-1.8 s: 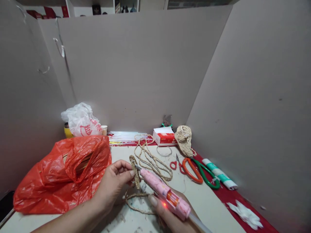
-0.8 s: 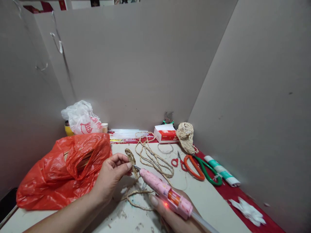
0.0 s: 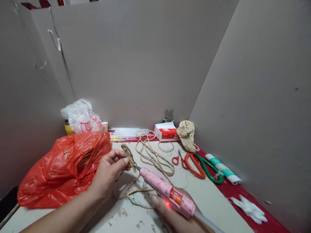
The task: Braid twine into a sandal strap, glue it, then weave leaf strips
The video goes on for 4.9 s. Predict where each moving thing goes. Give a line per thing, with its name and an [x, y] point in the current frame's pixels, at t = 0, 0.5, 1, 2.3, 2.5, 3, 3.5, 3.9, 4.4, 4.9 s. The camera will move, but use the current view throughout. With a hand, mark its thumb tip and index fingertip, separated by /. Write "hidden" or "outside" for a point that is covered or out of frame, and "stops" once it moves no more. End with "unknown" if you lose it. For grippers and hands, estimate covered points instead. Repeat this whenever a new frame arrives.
pink hot glue gun: [168, 192] [169, 189] [171, 183] [174, 184] [174, 185] [175, 187] [174, 189] [149, 225] outside outside
braided twine strap: [130, 159] [130, 158] [130, 159] [138, 170] [137, 169] [133, 161] [130, 157] [120, 146] [139, 172] [150, 187]
left hand: [130, 159]/[125, 158] [130, 159]/[125, 158] [130, 159]/[126, 159] [138, 168]/[134, 168] [137, 167]/[133, 167] [133, 162]/[129, 161] [129, 157]/[125, 157] [119, 148]/[115, 147] [139, 172]/[134, 171] [151, 188]/[144, 185]
right hand: [151, 199]/[149, 200] [154, 193]/[155, 214] [160, 182]/[162, 209] [158, 184]/[169, 217] [158, 186]/[171, 218] [157, 188]/[172, 222] [157, 194]/[165, 221] [145, 227]/[149, 232] [156, 203]/[150, 197] [156, 186]/[157, 198]

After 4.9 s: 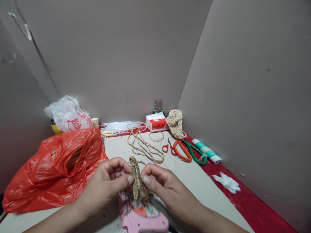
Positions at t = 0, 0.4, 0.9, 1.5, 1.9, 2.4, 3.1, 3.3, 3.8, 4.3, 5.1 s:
braided twine strap: [136, 177] [138, 180] [136, 187] [135, 184] [138, 178] [139, 185] [139, 186] [139, 186] [130, 181] [126, 172] [134, 179]
left hand: [137, 178]/[131, 176] [138, 181]/[133, 179] [138, 177]/[131, 179] [136, 173]/[129, 176] [139, 186]/[139, 171] [139, 189]/[135, 180] [143, 194]/[137, 179] [140, 192]/[134, 180] [127, 185]/[125, 176] [120, 175]/[121, 168] [126, 184]/[131, 179]
right hand: [142, 175]/[144, 186] [140, 178]/[145, 189] [138, 183]/[145, 193] [141, 195]/[141, 191] [146, 189]/[144, 184] [146, 194]/[143, 188] [146, 197]/[143, 188] [145, 196]/[143, 187] [143, 203]/[144, 191] [152, 183]/[147, 179] [150, 190]/[143, 182]

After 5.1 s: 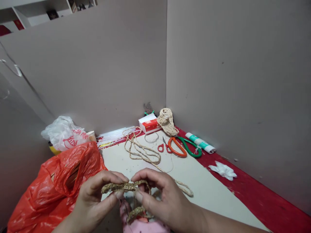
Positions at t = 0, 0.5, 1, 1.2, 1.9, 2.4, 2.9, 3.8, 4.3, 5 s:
braided twine strap: [125, 186] [128, 190] [128, 188] [128, 187] [125, 187] [124, 186] [124, 186] [121, 184] [126, 173] [128, 167]
left hand: [119, 193]/[120, 187] [124, 197]/[124, 189] [125, 196]/[124, 190] [126, 195]/[124, 188] [126, 195]/[124, 187] [127, 192]/[124, 186] [129, 190]/[125, 186] [125, 186]/[121, 182] [118, 194]/[119, 166] [112, 175]/[108, 157]
right hand: [140, 195]/[134, 188] [139, 195]/[135, 194] [138, 194]/[135, 184] [138, 195]/[134, 187] [134, 199]/[132, 189] [136, 194]/[134, 185] [136, 192]/[132, 189] [139, 192]/[134, 187] [142, 179]/[139, 176] [138, 172]/[140, 168]

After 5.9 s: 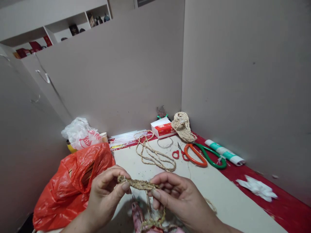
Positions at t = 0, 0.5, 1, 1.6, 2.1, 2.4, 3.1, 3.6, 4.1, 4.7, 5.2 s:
braided twine strap: [138, 184] [137, 185] [136, 190] [140, 181] [146, 179] [145, 172] [143, 84] [114, 158] [109, 167] [103, 181] [103, 181]
left hand: [128, 183]/[129, 181] [136, 194]/[134, 179] [137, 195]/[135, 189] [131, 182]/[133, 177] [131, 182]/[135, 183] [104, 165]/[104, 185] [88, 203]/[91, 204] [108, 197]/[119, 187] [124, 195]/[134, 182] [129, 215]/[141, 207] [112, 169]/[113, 167]
right hand: [149, 191]/[150, 187] [149, 192]/[150, 188] [148, 195]/[149, 192] [151, 188]/[152, 185] [153, 183]/[155, 178] [158, 176]/[160, 168] [153, 89]/[157, 85] [121, 159]/[122, 156] [132, 169]/[124, 162] [122, 180]/[125, 188] [136, 161]/[141, 165]

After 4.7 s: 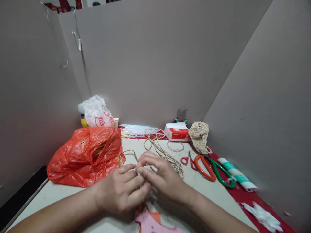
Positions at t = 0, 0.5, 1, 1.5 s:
braided twine strap: [121, 160] [121, 160] [121, 156] [123, 169]
left hand: [138, 194]/[149, 192] [123, 151]/[124, 150] [123, 160]/[125, 154] [133, 162]/[132, 156]
right hand: [140, 165]/[142, 173] [150, 152]/[154, 157] [145, 156]/[149, 163] [145, 159]/[142, 157]

